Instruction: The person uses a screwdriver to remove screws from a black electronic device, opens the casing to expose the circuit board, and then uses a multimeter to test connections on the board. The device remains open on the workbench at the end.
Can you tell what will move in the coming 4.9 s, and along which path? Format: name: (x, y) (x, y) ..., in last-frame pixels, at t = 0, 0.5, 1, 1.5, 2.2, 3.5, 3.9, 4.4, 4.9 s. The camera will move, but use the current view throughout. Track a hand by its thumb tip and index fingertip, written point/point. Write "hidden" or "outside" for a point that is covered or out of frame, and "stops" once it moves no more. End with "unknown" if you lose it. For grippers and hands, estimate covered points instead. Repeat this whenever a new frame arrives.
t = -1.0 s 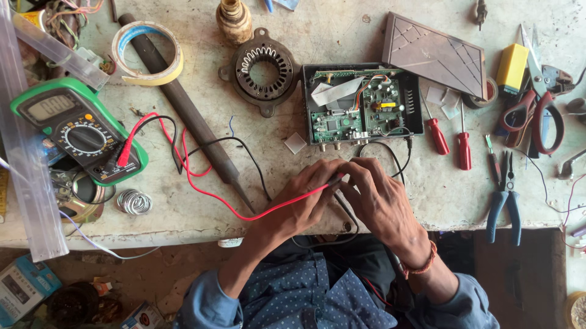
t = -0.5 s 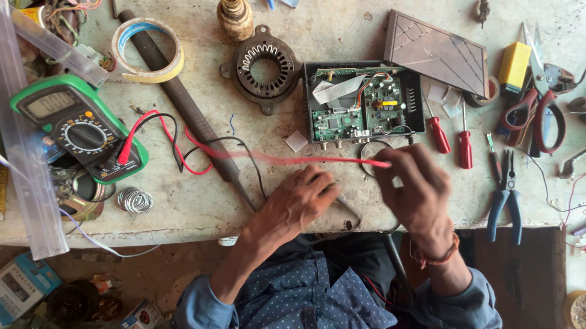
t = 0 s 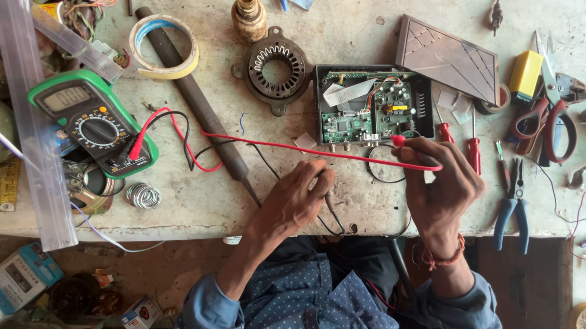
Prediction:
red multimeter probe: (405, 146) (436, 165) (431, 154) (399, 132) (394, 128) (388, 125) (397, 125) (397, 125) (397, 111)
black multimeter probe: (327, 195) (322, 187) (319, 188) (315, 191) stops
left hand: (318, 187)/(328, 172) (317, 184)/(328, 165) (317, 187)/(329, 161) (327, 186)/(334, 161) (325, 183)/(331, 161) stops
right hand: (406, 145)/(413, 140) (453, 188)/(438, 178) (468, 165)/(457, 155) (393, 131)/(396, 121) (389, 124)/(392, 117) (377, 126)/(378, 115) (390, 120)/(390, 114) (389, 120)/(388, 113) (388, 107)/(389, 110)

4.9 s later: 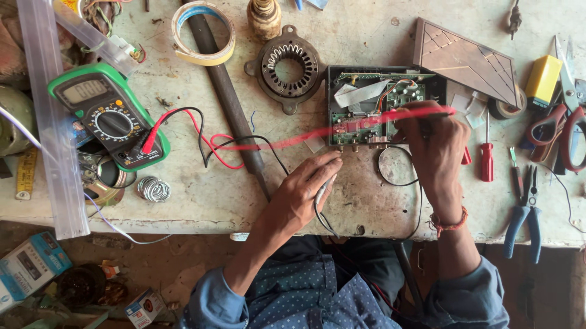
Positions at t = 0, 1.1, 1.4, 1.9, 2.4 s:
right hand: (401, 110)/(402, 113) (399, 108)/(403, 114) (392, 108)/(395, 111) (388, 116)/(394, 112) (388, 116)/(394, 113)

